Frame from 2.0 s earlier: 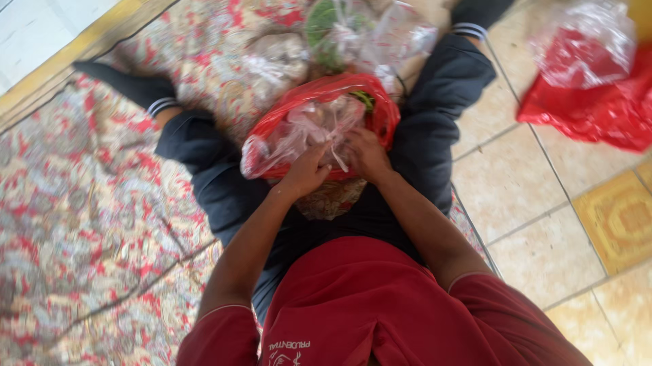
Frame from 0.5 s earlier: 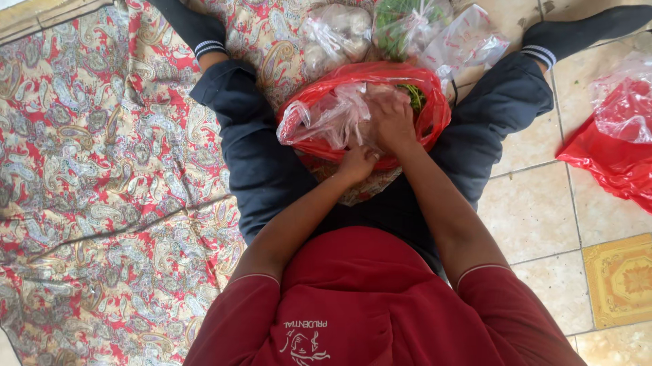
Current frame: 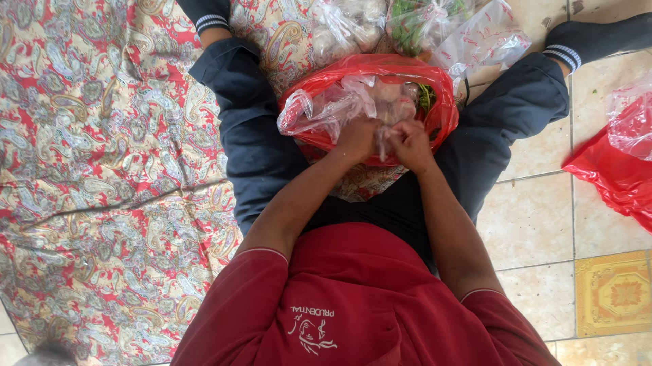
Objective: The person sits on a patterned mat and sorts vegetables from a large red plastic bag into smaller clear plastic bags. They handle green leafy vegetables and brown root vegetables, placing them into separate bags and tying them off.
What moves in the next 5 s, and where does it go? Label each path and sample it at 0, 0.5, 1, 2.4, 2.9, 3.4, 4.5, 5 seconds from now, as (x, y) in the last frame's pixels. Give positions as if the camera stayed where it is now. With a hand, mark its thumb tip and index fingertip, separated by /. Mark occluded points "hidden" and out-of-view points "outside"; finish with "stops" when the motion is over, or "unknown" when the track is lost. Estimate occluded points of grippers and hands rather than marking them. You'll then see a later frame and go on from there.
left hand: (376, 134)/(381, 127) (387, 139)/(387, 127) (368, 180)/(375, 173) (403, 164)/(408, 153) (432, 122)/(439, 138) (400, 92)/(408, 93) (394, 139)/(409, 124) (390, 144)/(397, 132)
right hand: (392, 135)/(393, 132) (408, 114)/(408, 116) (381, 113)/(380, 110) (402, 65)/(404, 65) (431, 89)/(427, 91) (427, 133)/(415, 136) (394, 138)/(393, 136) (400, 142)/(400, 134)

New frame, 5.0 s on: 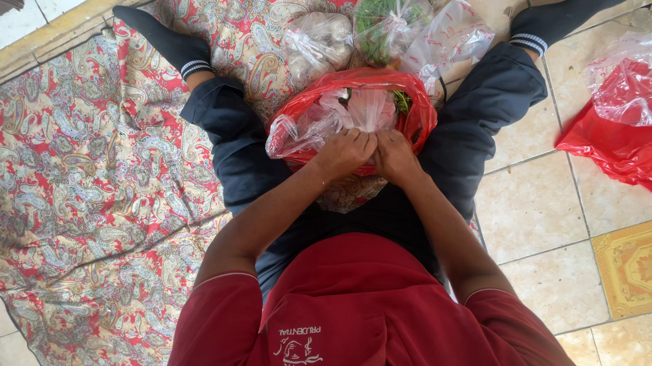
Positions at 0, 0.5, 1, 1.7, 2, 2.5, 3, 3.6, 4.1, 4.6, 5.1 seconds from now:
left hand: (366, 150)/(371, 138) (368, 130)/(367, 124) (363, 124)/(360, 120) (365, 139)/(361, 118) (366, 139)/(363, 124) (356, 135)/(355, 115) (351, 138)/(351, 134) (378, 136)/(374, 144) (354, 100)/(365, 113) (363, 120)/(373, 116) (380, 135)/(386, 118)
right hand: (376, 146)/(374, 139) (383, 145)/(381, 137) (389, 129)/(393, 128) (373, 138)/(380, 133) (372, 140)/(378, 133) (375, 140)/(380, 136) (393, 133)/(395, 131) (378, 139)/(371, 138) (377, 133)/(371, 138) (384, 132)/(380, 130) (382, 134)/(377, 136)

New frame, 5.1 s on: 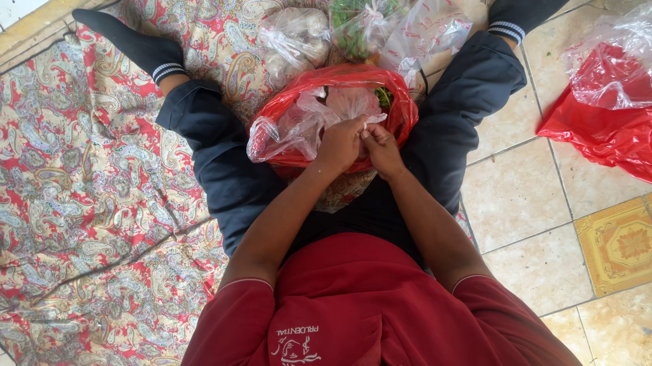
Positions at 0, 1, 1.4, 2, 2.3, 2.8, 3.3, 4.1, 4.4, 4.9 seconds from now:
clear bag of pale brown round pieces: (354, 110) (354, 117) (341, 115) stops
small clear bag of white pieces: hidden hidden (317, 105) (366, 102) (380, 86) (382, 115) (368, 140) (344, 158) (352, 148) (352, 146)
clear bag of grey-brown balls: (292, 132) (292, 132) (289, 130) (294, 131) (294, 128) (291, 125) (274, 129) stops
left hand: (361, 133)/(365, 115) (347, 126)/(351, 110) (259, 148)/(243, 125) (251, 132)/(247, 132) (254, 130)/(251, 130) (258, 130)/(250, 125) (314, 155)/(301, 129) (340, 163)/(343, 144) (348, 153)/(348, 138) (344, 148)/(332, 127)
right hand: (363, 131)/(358, 133) (377, 127)/(377, 123) (331, 131)/(341, 103) (362, 116)/(366, 73) (381, 85)/(384, 64) (385, 133)/(387, 98) (371, 133)/(362, 128) (342, 164)/(342, 145) (353, 149)/(351, 143) (356, 136)/(355, 128)

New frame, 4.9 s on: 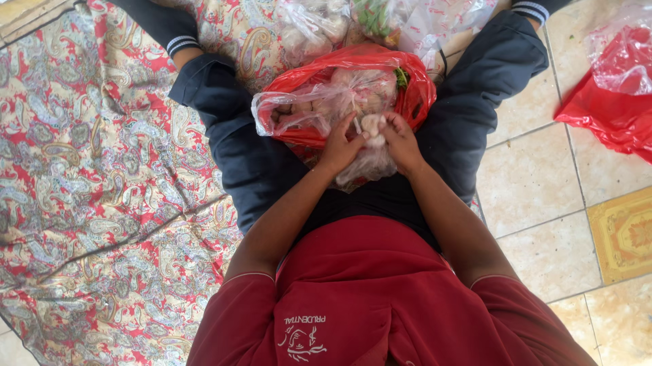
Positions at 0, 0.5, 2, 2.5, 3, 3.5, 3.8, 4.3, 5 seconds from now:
small clear bag of white pieces: (374, 132) (408, 139) (400, 161) (409, 157) (354, 101) (332, 94) (337, 90) (342, 98) (342, 98)
clear bag of grey-brown balls: (295, 112) (295, 112) (295, 112) (295, 112) (289, 123) (291, 125) (296, 127) (308, 125) (312, 120)
large red plastic bag of produce: (348, 97) (348, 97) (348, 97) (348, 97) (348, 97) (348, 97) (348, 97) (360, 110) (376, 104)
left hand: (365, 134)/(354, 112) (366, 135)/(361, 117) (398, 135)/(404, 147) (361, 124)/(365, 92) (337, 128)/(334, 118) (355, 159)/(358, 149) (357, 157)/(358, 147) (272, 114)/(263, 106) (232, 129)/(216, 124)
right hand: (379, 123)/(378, 113) (416, 130)/(414, 120) (419, 142)/(409, 136) (433, 137)/(419, 128) (355, 99)/(357, 79) (351, 101)/(338, 91) (352, 98)/(350, 84) (419, 127)/(422, 115) (425, 107)/(432, 95)

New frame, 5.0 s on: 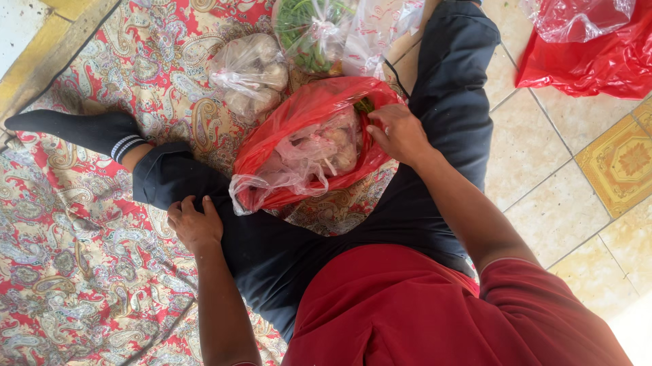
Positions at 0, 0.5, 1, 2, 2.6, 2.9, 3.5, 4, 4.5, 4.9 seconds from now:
clear bag of pale brown round pieces: (334, 144) (334, 144) (334, 144) (334, 144) (312, 141) (310, 139) (318, 130) (324, 133) (344, 131) (343, 133)
clear bag of grey-brown balls: (273, 178) (273, 178) (273, 178) (273, 178) (260, 169) (258, 164) (262, 163) (264, 161) (265, 166) (262, 166)
large red plastic bag of produce: (321, 140) (308, 148) (308, 148) (303, 138) stops
left hand: (207, 198)/(192, 198) (210, 190)/(192, 188) (204, 210)/(199, 204) (317, 186)/(316, 172) (259, 170)/(238, 155) (258, 170)/(251, 161) (261, 166)/(256, 164) (260, 166)/(257, 164) (252, 163)/(253, 164) (231, 163)/(238, 164)
right hand: (372, 125)/(373, 112) (422, 114)/(426, 99) (414, 41)/(417, 30) (364, 133)/(365, 113) (324, 109)/(321, 105) (298, 127)/(293, 123) (318, 130)/(320, 110) (324, 132)/(324, 124) (359, 111)/(359, 105) (357, 114)/(359, 108)

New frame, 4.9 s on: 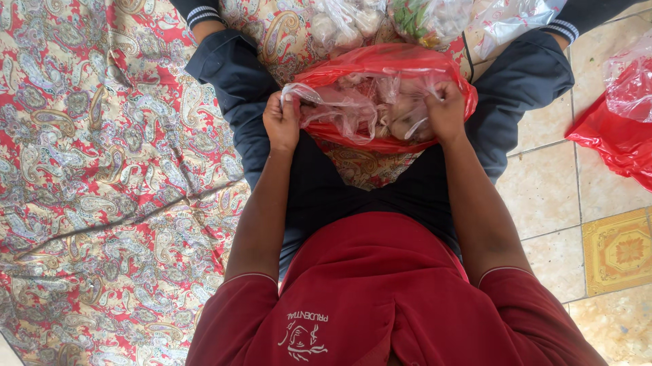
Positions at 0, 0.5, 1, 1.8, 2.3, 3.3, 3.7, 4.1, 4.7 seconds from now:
clear bag of grey-brown balls: (336, 108) (322, 109) (324, 110) (349, 128) (354, 126) (418, 145) (566, 243) outside outside
left hand: (288, 92)/(293, 96) (282, 92)/(290, 92) (276, 95)/(283, 93) (346, 149)/(346, 150) (292, 144)/(297, 147) (317, 230)/(339, 173) (439, 263)/(459, 190) (472, 250)/(473, 179) (473, 244)/(470, 174)
right hand: (428, 96)/(433, 91) (349, 138)/(349, 125) (397, 146)/(394, 140) (325, 87)/(322, 73) (393, 134)/(395, 92) (525, 184)/(634, 145) (575, 317)/outside (551, 314)/outside (553, 299)/outside

